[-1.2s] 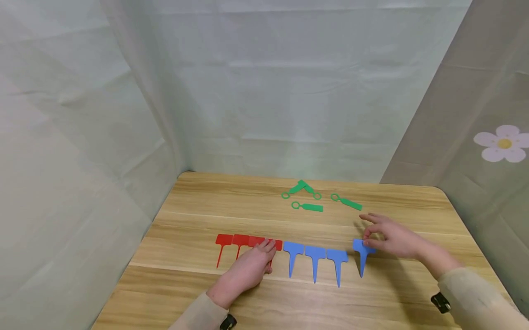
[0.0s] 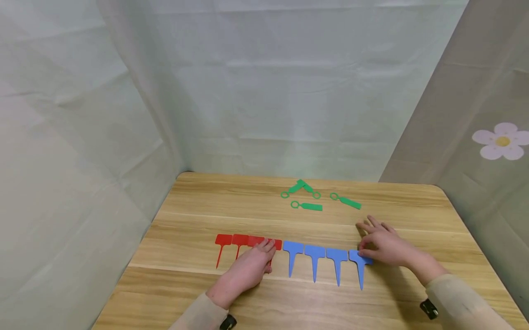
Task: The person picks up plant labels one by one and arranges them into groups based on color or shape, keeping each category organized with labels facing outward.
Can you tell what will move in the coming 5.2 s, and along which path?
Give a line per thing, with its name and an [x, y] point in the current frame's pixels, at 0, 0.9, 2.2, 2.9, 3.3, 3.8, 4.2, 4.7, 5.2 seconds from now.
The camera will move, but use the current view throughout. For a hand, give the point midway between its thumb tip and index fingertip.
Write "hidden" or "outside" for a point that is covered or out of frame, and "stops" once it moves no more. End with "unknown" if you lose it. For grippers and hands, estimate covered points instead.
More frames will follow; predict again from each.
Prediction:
right hand: [352, 256] [351, 255] [350, 216] [350, 207] [350, 207] [352, 209] [352, 210] [352, 209] [355, 206]

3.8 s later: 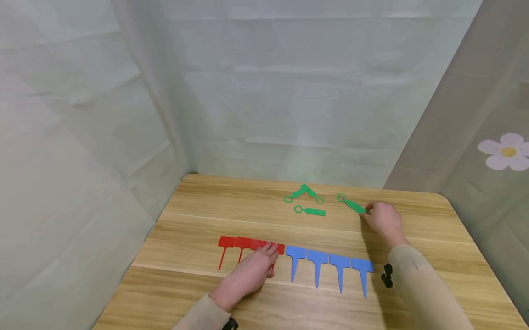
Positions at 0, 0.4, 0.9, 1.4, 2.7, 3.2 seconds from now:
green plant label with ring: [351, 204] [352, 204] [353, 204] [355, 203] [371, 215] [373, 224]
right hand: [356, 215] [355, 215] [356, 215] [358, 211] [375, 202] [375, 208]

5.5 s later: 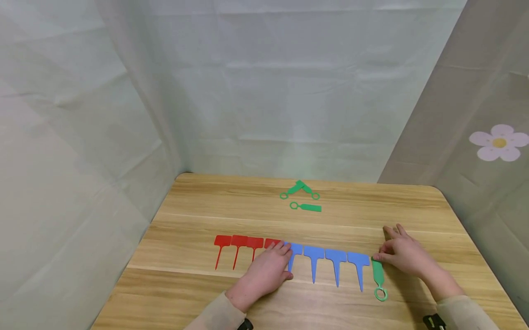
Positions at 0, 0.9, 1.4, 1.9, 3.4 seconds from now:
right hand: [370, 260] [368, 249] [355, 237] [342, 230] [316, 215]

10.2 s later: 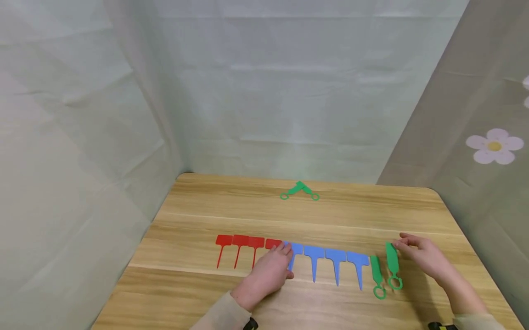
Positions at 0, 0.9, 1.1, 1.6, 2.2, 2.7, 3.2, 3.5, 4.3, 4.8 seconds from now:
green plant label with ring: [393, 266] [392, 275] [392, 276] stops
right hand: [386, 245] [388, 254] [386, 255] [383, 259] [383, 259] [382, 256] [377, 247] [375, 243] [350, 228] [336, 216]

